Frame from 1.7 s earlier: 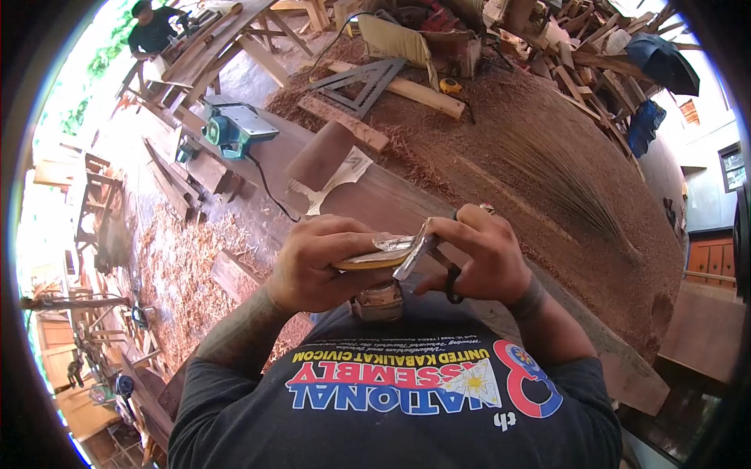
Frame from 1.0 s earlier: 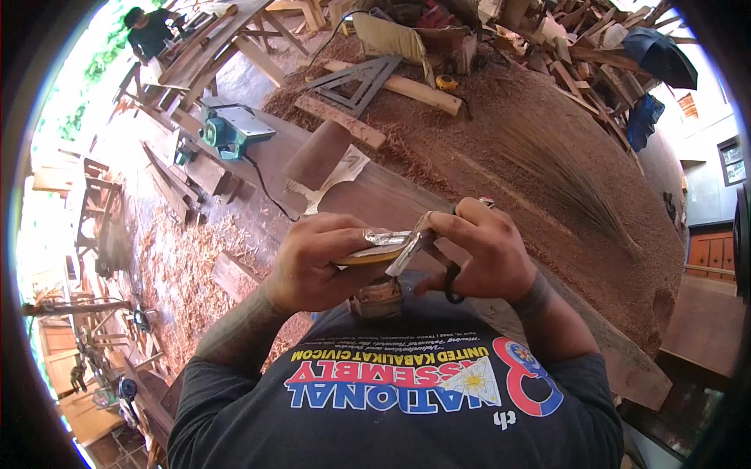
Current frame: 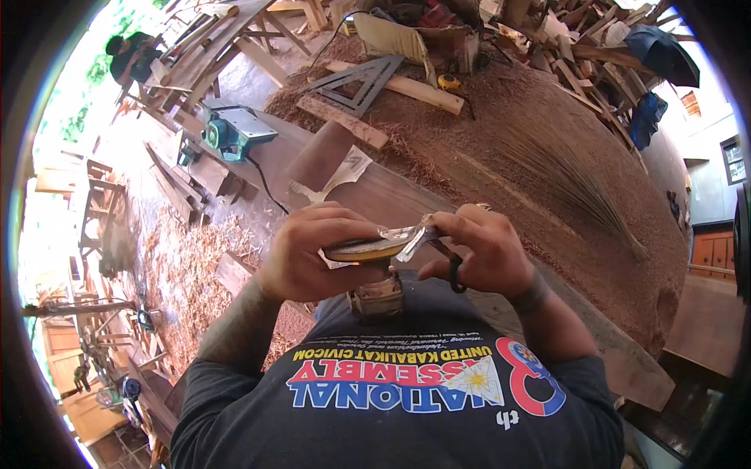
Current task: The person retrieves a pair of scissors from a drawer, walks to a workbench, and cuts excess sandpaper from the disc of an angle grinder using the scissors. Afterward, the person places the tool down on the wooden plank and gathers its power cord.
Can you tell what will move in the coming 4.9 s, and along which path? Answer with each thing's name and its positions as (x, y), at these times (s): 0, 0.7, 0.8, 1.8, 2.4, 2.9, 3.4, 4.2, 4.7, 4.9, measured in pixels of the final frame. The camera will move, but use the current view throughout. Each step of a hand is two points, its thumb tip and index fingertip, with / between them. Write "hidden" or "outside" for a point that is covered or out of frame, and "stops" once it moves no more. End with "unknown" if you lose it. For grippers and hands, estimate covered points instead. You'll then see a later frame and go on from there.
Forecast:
orange angle grinder with sanding disc: (373, 274) (376, 281) (375, 283) (375, 286) (377, 289) (376, 289) (371, 279) (405, 247) (399, 243) (385, 208)
black-handled scissors: (432, 239) (434, 244) (432, 245) (430, 243) (431, 239) (427, 242) (501, 183) (449, 225) (452, 211) (468, 201)
left hand: (375, 270)/(384, 233) (381, 279)/(391, 242) (381, 281)/(390, 245) (381, 281)/(392, 243) (381, 287)/(391, 250) (381, 283)/(391, 246) (369, 276)/(377, 238) (426, 283)/(428, 231) (409, 241)/(408, 228) (401, 177)/(401, 177)
right hand: (428, 278)/(432, 223) (428, 282)/(428, 227) (430, 278)/(428, 228) (423, 279)/(434, 228) (424, 280)/(429, 220) (423, 269)/(431, 229) (469, 212)/(486, 167) (431, 260)/(434, 214) (433, 238)/(435, 206) (450, 220)/(455, 195)

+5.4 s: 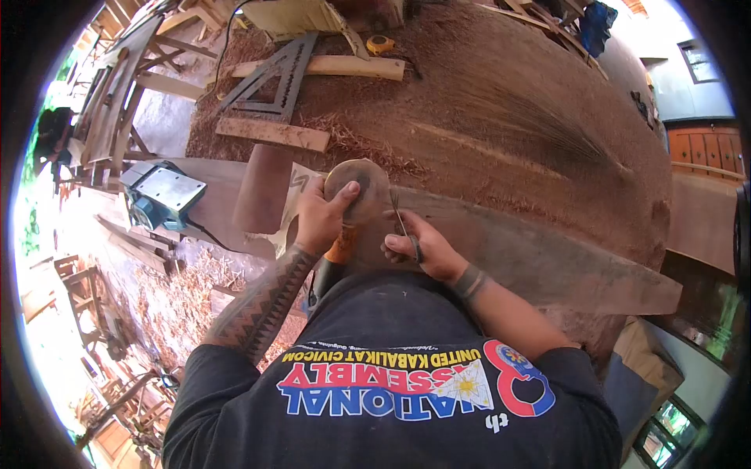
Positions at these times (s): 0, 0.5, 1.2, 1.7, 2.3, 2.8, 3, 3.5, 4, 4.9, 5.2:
orange angle grinder with sanding disc: (347, 225) (358, 208) (362, 207) (363, 207) (363, 207) (345, 209) (352, 212) (364, 252) (369, 265) (373, 280) (372, 280)
black-handled scissors: (402, 226) (402, 218) (406, 212) (411, 216) (409, 211) (416, 196) (422, 197) (419, 191) (427, 227) (423, 232) (422, 231)
left hand: (355, 184)/(352, 180) (360, 185)/(354, 182) (365, 189)/(355, 181) (366, 189)/(360, 183) (366, 193)/(361, 182) (387, 237)/(387, 220) (391, 251)/(393, 228) (369, 222)/(391, 212) (374, 229)/(389, 227) (375, 242)/(386, 233) (376, 244)/(386, 233)
right hand: (386, 236)/(384, 217) (384, 232)/(388, 212) (385, 232)/(388, 200) (386, 237)/(400, 193) (403, 235)/(402, 204) (412, 202)/(398, 204) (398, 219)/(399, 204) (403, 232)/(393, 191) (426, 270)/(424, 208) (418, 277)/(428, 227) (418, 280)/(428, 224)

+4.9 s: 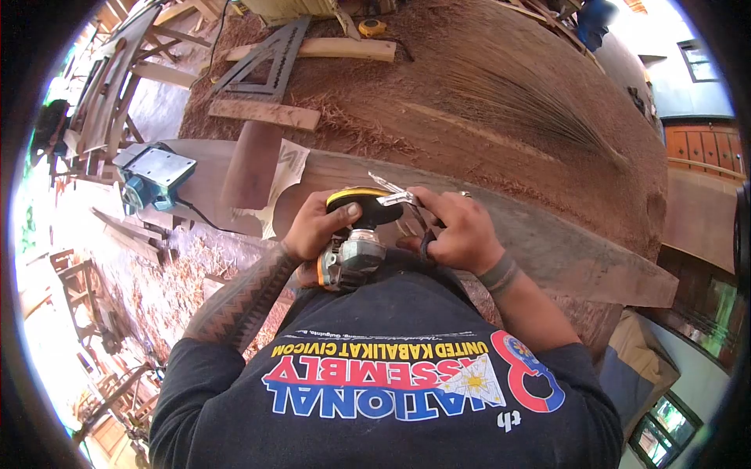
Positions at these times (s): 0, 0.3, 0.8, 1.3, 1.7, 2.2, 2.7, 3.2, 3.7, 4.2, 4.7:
right hand: (404, 246)/(414, 194) (404, 249)/(414, 192) (399, 257)/(410, 193) (403, 249)/(411, 191) (410, 240)/(412, 196) (402, 250)/(410, 193) (401, 244)/(410, 191) (405, 236)/(414, 199) (422, 227)/(411, 193) stops

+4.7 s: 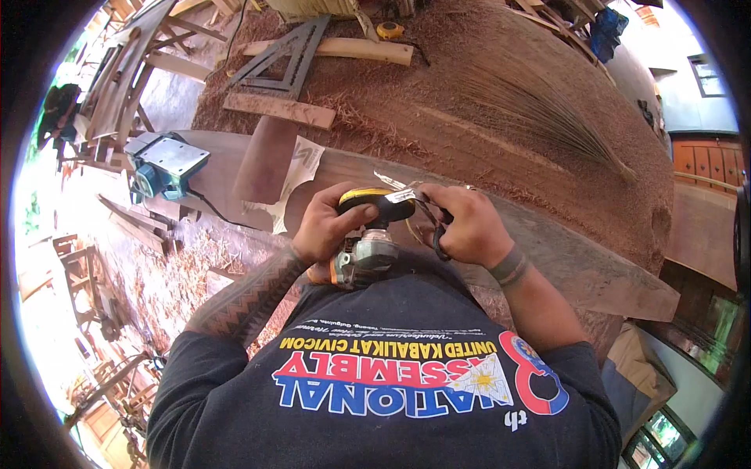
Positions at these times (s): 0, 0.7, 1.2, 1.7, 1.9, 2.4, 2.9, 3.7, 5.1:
right hand: (429, 228)/(422, 196) (434, 245)/(429, 198) (427, 246)/(427, 199) (424, 233)/(427, 199) (430, 240)/(431, 195) (428, 230)/(427, 199) (429, 250)/(429, 195) (428, 241)/(428, 200) (426, 247)/(433, 196)

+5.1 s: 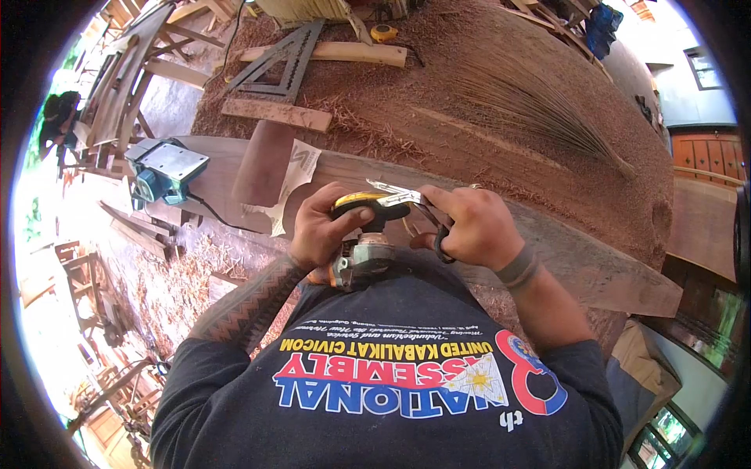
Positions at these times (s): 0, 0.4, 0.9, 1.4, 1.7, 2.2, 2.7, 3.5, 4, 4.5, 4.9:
right hand: (422, 245)/(427, 194) (420, 248)/(426, 192) (422, 240)/(428, 194) (426, 235)/(425, 198) (432, 224)/(429, 200) (425, 241)/(425, 195) (430, 225)/(424, 203) (428, 238)/(421, 207) (431, 245)/(426, 195) stops

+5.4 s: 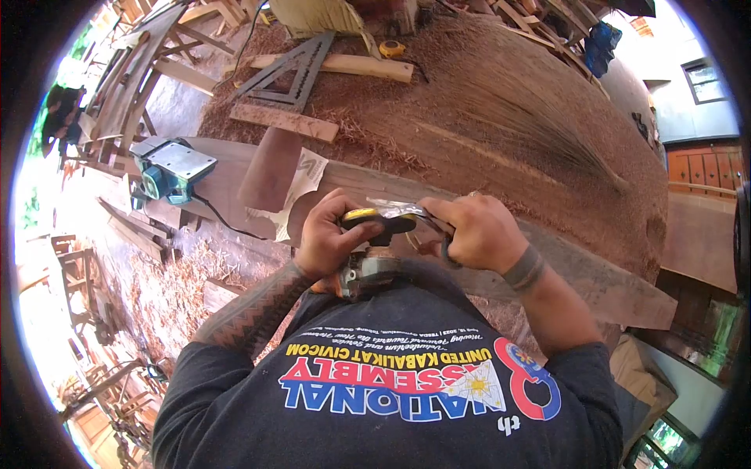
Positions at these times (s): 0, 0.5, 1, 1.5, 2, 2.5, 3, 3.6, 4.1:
orange angle grinder with sanding disc: (371, 264) (361, 238) (384, 166) (393, 213) (388, 210) stops
black-handled scissors: (420, 213) (469, 162) hidden hidden hidden hidden hidden hidden hidden
black grinder power cord: hidden hidden hidden hidden hidden hidden (307, 294) (338, 284) (328, 296)
left hand: (378, 229)/(364, 221) (368, 201)/(350, 200) (382, 172)/(378, 148) (398, 227)/(400, 198) (380, 246)/(361, 222) (386, 253)/(363, 221) (349, 302)/(344, 277) (337, 307)/(346, 295) (342, 316)/(346, 306)
right hand: (431, 247)/(428, 207) (466, 193)/(474, 153) (441, 171)/(441, 144) (429, 181)/(426, 180) (422, 256)/(431, 243) (375, 302)/(373, 303) (332, 317)/(333, 312) (306, 334)/(311, 325) (367, 344)/(372, 335)

